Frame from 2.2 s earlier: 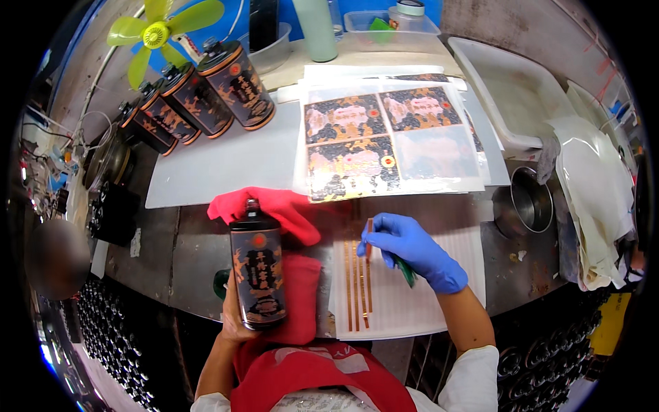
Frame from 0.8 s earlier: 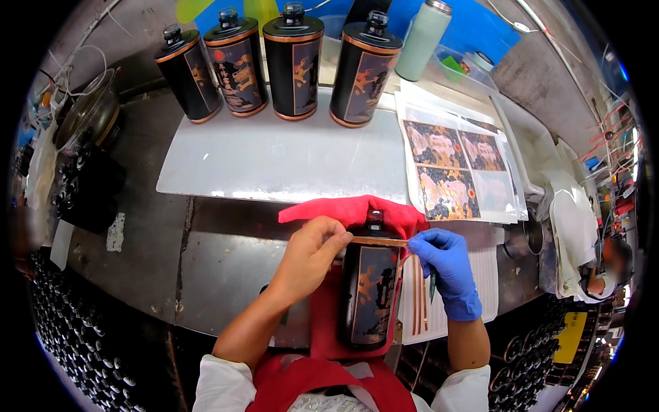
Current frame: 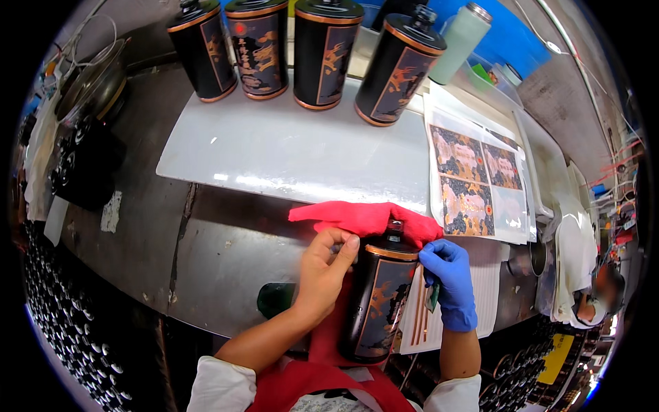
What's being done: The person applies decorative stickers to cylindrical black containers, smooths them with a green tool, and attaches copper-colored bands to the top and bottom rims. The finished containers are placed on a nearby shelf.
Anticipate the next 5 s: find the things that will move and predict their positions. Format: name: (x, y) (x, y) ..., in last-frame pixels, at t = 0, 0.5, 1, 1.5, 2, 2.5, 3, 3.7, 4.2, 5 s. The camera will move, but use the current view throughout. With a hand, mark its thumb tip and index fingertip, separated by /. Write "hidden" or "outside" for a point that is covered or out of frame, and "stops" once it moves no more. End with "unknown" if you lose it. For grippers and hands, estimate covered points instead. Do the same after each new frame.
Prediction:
black bottle with decorated label: (380, 299) (380, 299) (379, 287) (362, 286) (358, 283) (361, 292) (360, 293) (361, 286) (363, 286) (374, 297)
green squeegee card: (433, 297) (429, 297) (444, 284) (456, 293) (462, 294) (448, 302) (436, 299) (430, 297) (427, 301) (437, 309)
left hand: (359, 242)/(354, 241) (366, 240)/(352, 246) (384, 363)/(392, 323) (366, 367)/(379, 325) (369, 348)/(379, 334) (360, 358)/(365, 341) (353, 354)/(356, 338) (362, 349)/(381, 331) (366, 351)/(385, 329) (382, 248)/(363, 193)
right hand: (419, 254)/(419, 255) (422, 254)/(424, 256) (427, 255)/(424, 256) (439, 260)/(433, 261) (449, 258)/(441, 259) (430, 265)/(424, 263) (417, 259)/(413, 259) (413, 254)/(409, 256) (408, 258)/(406, 258) (424, 269)/(418, 276)

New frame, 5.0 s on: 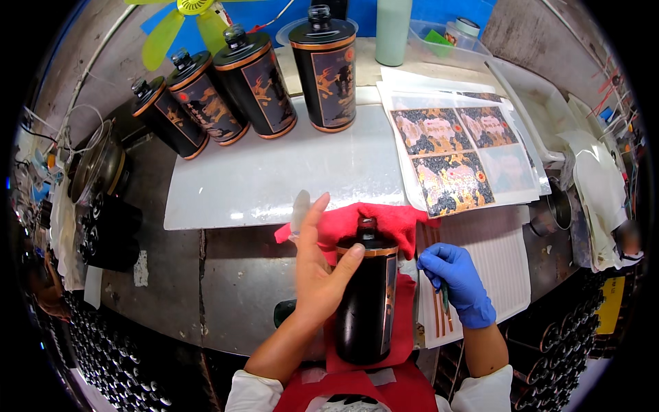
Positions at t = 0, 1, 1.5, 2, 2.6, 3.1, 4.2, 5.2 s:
copper band strip: (371, 251) (374, 250) (358, 251) (371, 244) (372, 240) (370, 244) (370, 242) (366, 235)
green squeegee card: (445, 297) (443, 282) (398, 264) (413, 263) (414, 263) (418, 260) (414, 266) (475, 328)
left hand: (359, 248)/(327, 200) (365, 249)/(339, 199) (398, 366)/(356, 295) (371, 360)/(336, 297) (368, 352)/(336, 285) (367, 346)/(391, 327) (364, 359)/(339, 307) (362, 352)/(333, 295)
right hand: (421, 258)/(419, 265) (450, 251)/(436, 252) (402, 259)/(416, 224) (418, 249)/(421, 231) (418, 252)/(423, 234) (422, 249)/(427, 229) (420, 252)/(424, 235) (481, 298)/(476, 304)

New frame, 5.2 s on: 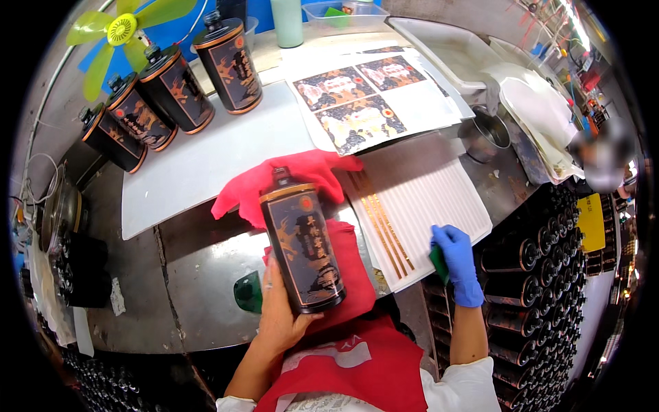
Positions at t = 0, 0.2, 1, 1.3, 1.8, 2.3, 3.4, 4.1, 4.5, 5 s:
copper band strip: (387, 222) (387, 222) (389, 226) (396, 244) (347, 337) (336, 297) (329, 301) (334, 304) (338, 301) (332, 305)
green squeegee card: (439, 263) (404, 218) (413, 192) (444, 264) (398, 346) (398, 305) (385, 303) (412, 309) (410, 299) (402, 304)
left hand: (325, 311)/(276, 257) (324, 306)/(267, 255) (320, 290)/(273, 249) (329, 306)/(285, 265) (333, 343)/(330, 341) (309, 308)/(306, 309) (304, 306)/(289, 293) (325, 311)/(265, 259) (332, 297)/(309, 252) (330, 302)/(284, 257)
right hand: (433, 231)/(431, 239) (393, 192)/(393, 176) (395, 166)/(389, 169) (404, 240)/(401, 237) (355, 340)/(353, 331) (360, 292)/(358, 292) (350, 289)/(354, 287) (378, 297)/(373, 295) (375, 286)/(371, 287) (367, 291)/(363, 290)

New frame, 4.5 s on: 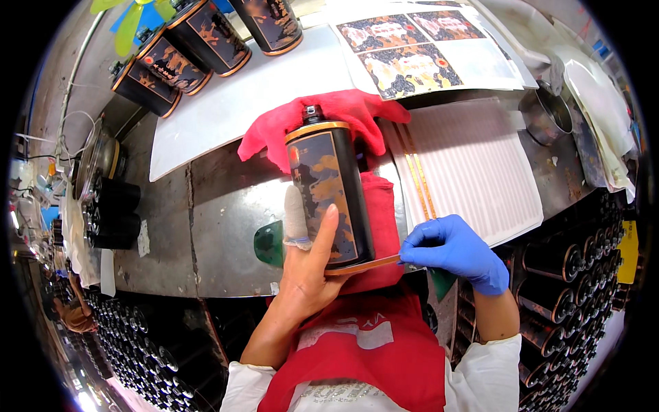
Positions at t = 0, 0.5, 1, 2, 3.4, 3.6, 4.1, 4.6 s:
copper band strip: (361, 267) (354, 269) (347, 271) (339, 272) (346, 267) (354, 266) stops
green squeegee card: (442, 282) (432, 285) (416, 281) (406, 286) (411, 278) (406, 281) (406, 280) (412, 273)
left hand: (355, 261)/(334, 203) (352, 266)/(305, 205) (353, 274)/(312, 214) (346, 268)/(301, 206) (332, 266)/(290, 198) (347, 258)/(294, 192) (348, 265)/(294, 191) (342, 261)/(292, 188)
right hand: (406, 258)/(401, 258) (395, 261)/(392, 259) (381, 255)/(380, 254) (370, 262)/(372, 261) (376, 250)/(378, 252) (373, 250)/(374, 253) (372, 250)/(373, 253) (377, 242)/(377, 247)

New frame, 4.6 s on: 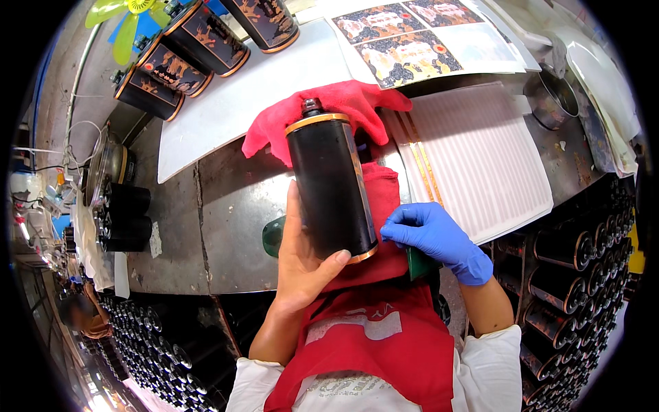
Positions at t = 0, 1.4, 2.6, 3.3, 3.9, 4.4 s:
copper band strip: (360, 256) (343, 263) (343, 265) (332, 263) (339, 257) (358, 260)
green squeegee card: (419, 263) (390, 267) (379, 270) (374, 273) (382, 266) (419, 215)
left hand: (347, 252)/(296, 182) (355, 254)/(326, 194) (353, 256)/(350, 203) (350, 254)/(312, 199) (353, 262)/(307, 199) (348, 267)/(291, 215)
right hand: (383, 232)/(384, 237) (388, 261)/(394, 238) (381, 266)/(388, 244) (379, 263)/(384, 243) (385, 256)/(390, 236) (424, 188)/(420, 180)

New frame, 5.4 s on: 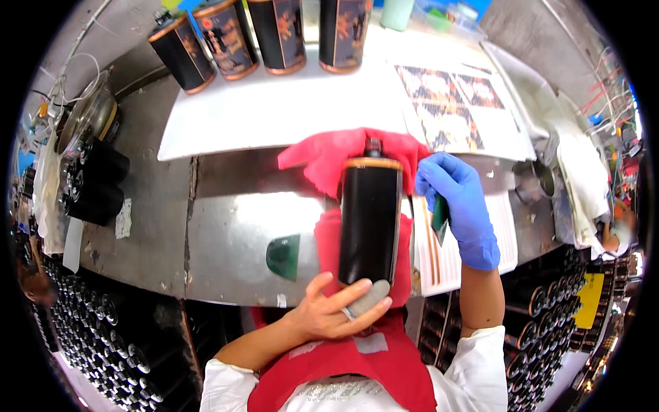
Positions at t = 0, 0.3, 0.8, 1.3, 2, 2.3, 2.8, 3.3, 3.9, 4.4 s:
black bottle with decorated label: (370, 219) (372, 219) (343, 200) (169, 91) (162, 91) stops
copper band strip: (373, 163) (369, 164) (367, 140) (158, 67) (142, 71) stops
copper band strip: (362, 285) (351, 277) (327, 258) (198, 130) (190, 130) stops
green squeegee card: (440, 216) (416, 170) (435, 169) (193, 63) (494, 206) (488, 215) (458, 183) (470, 189) (507, 223) (470, 278)
plain black bottle: hidden hidden (83, 205) (83, 205) (98, 194) (123, 223) (367, 247) (376, 221) (373, 219) (380, 198)
decorative label sticker: (449, 127) (449, 127) (449, 127) (449, 127) (449, 127) (449, 127) (450, 130) (466, 135) (486, 154) (408, 273)
left hand: (368, 305)/(385, 302) (379, 304)/(402, 296) (294, 263)/(275, 247) (161, 233)/(127, 221) (83, 179)/(80, 184) (92, 210)/(91, 218) (377, 173)/(365, 174) (384, 240)/(355, 194) (378, 244)/(332, 183) (363, 296)/(372, 225)
right hand: (425, 164)/(422, 177) (380, 135)/(383, 137) (365, 117)/(382, 122) (152, 45)/(171, 30) (487, 149)/(479, 148) (495, 175)/(490, 179) (469, 143)/(462, 152) (485, 152)/(488, 155) (501, 181)/(505, 160) (439, 242)/(425, 208)

